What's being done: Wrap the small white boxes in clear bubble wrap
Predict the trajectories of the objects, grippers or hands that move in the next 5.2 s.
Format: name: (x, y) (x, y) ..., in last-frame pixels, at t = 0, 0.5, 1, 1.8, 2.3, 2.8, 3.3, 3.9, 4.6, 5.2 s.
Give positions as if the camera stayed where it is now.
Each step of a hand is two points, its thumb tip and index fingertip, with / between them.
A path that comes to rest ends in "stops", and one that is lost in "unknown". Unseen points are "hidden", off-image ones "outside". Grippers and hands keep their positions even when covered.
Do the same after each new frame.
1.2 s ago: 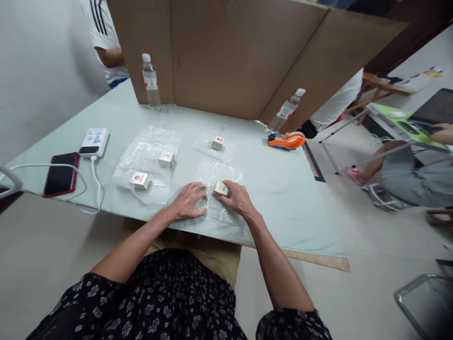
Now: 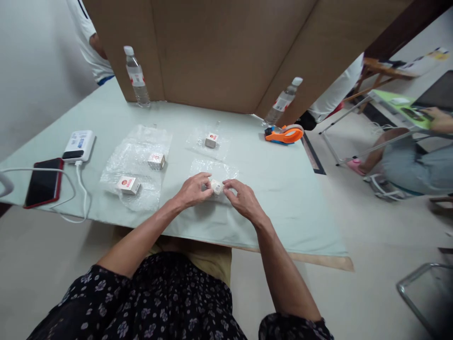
small white box: (217, 188) (215, 191) (216, 192) (214, 198) (210, 200) hidden hidden hidden (217, 202) hidden
clear bubble wrap sheet: (215, 178) (213, 182) (215, 183) (215, 185) (215, 185) (211, 185) (214, 183) (222, 185) (221, 191) (216, 185)
left hand: (210, 190)/(210, 192) (205, 207)/(205, 209) (209, 194)/(209, 195) (210, 192)/(210, 193) (207, 194)/(209, 191) (192, 190)/(186, 182) (194, 190)/(189, 192) (210, 196)/(211, 201) (212, 201)/(213, 197) (213, 202)/(214, 199)
right hand: (225, 191)/(223, 191) (215, 193)/(214, 187) (219, 201)/(219, 182) (220, 192)/(219, 194) (212, 201)/(209, 200) (209, 200)/(205, 194) (209, 199)/(206, 196) (218, 205)/(212, 204) (228, 200)/(229, 199) (219, 196)/(216, 197)

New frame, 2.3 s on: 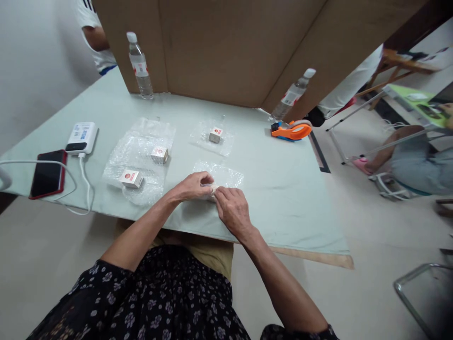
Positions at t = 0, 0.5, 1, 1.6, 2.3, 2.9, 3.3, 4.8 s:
clear bubble wrap sheet: (218, 180) (214, 180) (217, 178) (225, 181) (224, 187) (219, 181) (216, 178) (218, 191)
left hand: (210, 189)/(212, 186) (194, 185)/(188, 177) (197, 185)/(192, 187) (212, 192)/(214, 197) (215, 197)/(216, 193) (216, 198)/(217, 195) (220, 193)/(216, 185) (215, 194)/(210, 179)
right hand: (215, 197)/(212, 196) (212, 195)/(208, 189) (212, 195)/(209, 192) (221, 201)/(215, 199) (231, 196)/(232, 195) (223, 192)/(219, 193) (221, 200)/(216, 193) (223, 182)/(220, 181)

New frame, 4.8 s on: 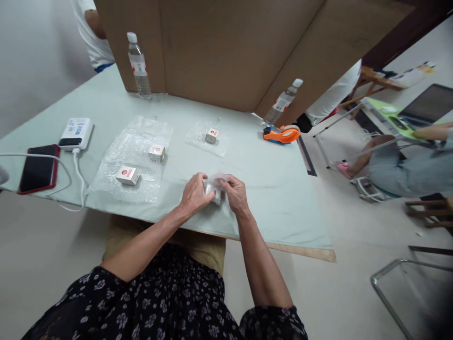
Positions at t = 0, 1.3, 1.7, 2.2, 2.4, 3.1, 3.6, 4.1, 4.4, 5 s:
small white box: (214, 195) (210, 202) (209, 200) (207, 201) (208, 201) (220, 194) (266, 161) stops
clear bubble wrap sheet: (214, 189) (210, 198) (209, 198) (207, 199) (208, 199) (220, 193) (266, 161) stops
clear bubble wrap sheet: (208, 139) (208, 139) (208, 139) (208, 139) (208, 139) (208, 139) (208, 139) (208, 139) (211, 139) (204, 178)
left hand: (212, 191)/(207, 177) (207, 201)/(208, 183) (209, 197)/(209, 180) (209, 191)/(210, 179) (209, 191)/(210, 180) (220, 181)/(217, 172) (211, 187)/(214, 180) (206, 164)/(212, 154) (204, 151)/(210, 150) (200, 207)/(202, 209)
right hand: (219, 179)/(216, 179) (214, 189)/(212, 188) (214, 182)/(214, 183) (213, 191)/(207, 192) (213, 197)/(207, 192) (217, 200)/(228, 173) (260, 163)/(272, 149) (238, 165)/(236, 160) (219, 155)/(217, 156) (216, 200)/(216, 190)

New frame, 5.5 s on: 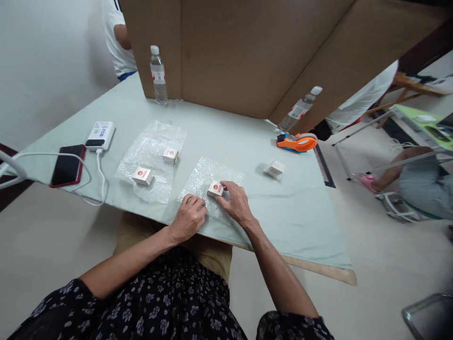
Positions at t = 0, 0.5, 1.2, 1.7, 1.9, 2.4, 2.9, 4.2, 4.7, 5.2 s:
small white box with red logo: (216, 190) (219, 191) (215, 193) (214, 197) (213, 196) (209, 196) (211, 196) (207, 196) (205, 196) (209, 196)
clear bubble wrap sheet: (211, 188) (216, 180) (216, 181) (214, 183) (214, 187) (206, 192) (211, 183) (210, 182) (210, 182) (220, 181)
left hand: (204, 212)/(205, 214) (212, 193)/(215, 194) (210, 186)/(211, 190) (208, 190)/(210, 193) (206, 196)/(210, 198) (201, 213)/(203, 216) (204, 201)/(207, 203) (186, 195)/(183, 182) (192, 189)/(186, 191) (205, 192)/(205, 192)
right hand: (218, 195)/(218, 184) (223, 194)/(220, 184) (221, 191)/(222, 196) (221, 192)/(221, 195) (231, 186)/(228, 188) (211, 200)/(209, 188) (217, 199)/(216, 189) (209, 200)/(208, 194) stops

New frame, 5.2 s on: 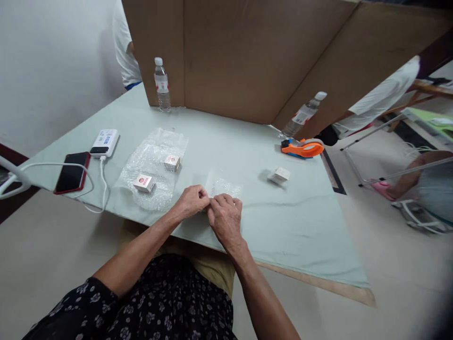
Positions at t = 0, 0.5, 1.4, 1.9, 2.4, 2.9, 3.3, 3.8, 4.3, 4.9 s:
clear bubble wrap sheet: (222, 189) (224, 196) (217, 189) (215, 192) (217, 190) (216, 193) (216, 196) (213, 201) (214, 198) (214, 196)
left hand: (205, 200)/(206, 200) (211, 203)/(211, 205) (213, 204)/(211, 207) (210, 206)/(215, 198) (215, 200)/(214, 194) (211, 203)/(217, 192) (213, 203)/(220, 201) (211, 203)/(209, 197) (211, 203)/(210, 198) (212, 204)/(214, 198)
right hand: (209, 205)/(208, 205) (234, 212)/(236, 202) (220, 198)/(231, 188) (216, 206)/(213, 191) (213, 209)/(213, 184) (219, 186)/(222, 185) (218, 181)/(222, 187) (215, 190)/(213, 190) (219, 184)/(221, 187) (217, 180)/(216, 181)

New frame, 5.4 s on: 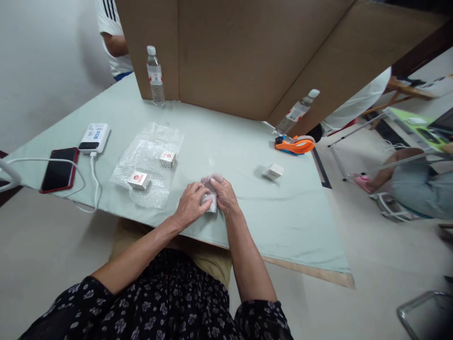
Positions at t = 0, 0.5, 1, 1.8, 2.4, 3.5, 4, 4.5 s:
small white box with red logo: (211, 202) (210, 201) (209, 201) (206, 201) (205, 201) (206, 201) (261, 189) (272, 185)
clear bubble wrap sheet: (212, 193) (210, 196) (209, 200) (206, 199) (205, 198) (206, 200) (261, 189) (272, 185)
left hand: (209, 200)/(210, 195) (207, 196)/(208, 186) (203, 197)/(206, 193) (207, 200)/(206, 184) (206, 205)/(206, 181) (208, 196)/(206, 180) (219, 204)/(217, 185) (210, 208)/(217, 198)
right hand: (210, 179)/(209, 178) (210, 190)/(206, 188) (210, 209)/(206, 193) (203, 208)/(207, 189) (210, 191)/(208, 187) (203, 214)/(205, 193) (257, 195)/(262, 183) (270, 189)/(275, 178)

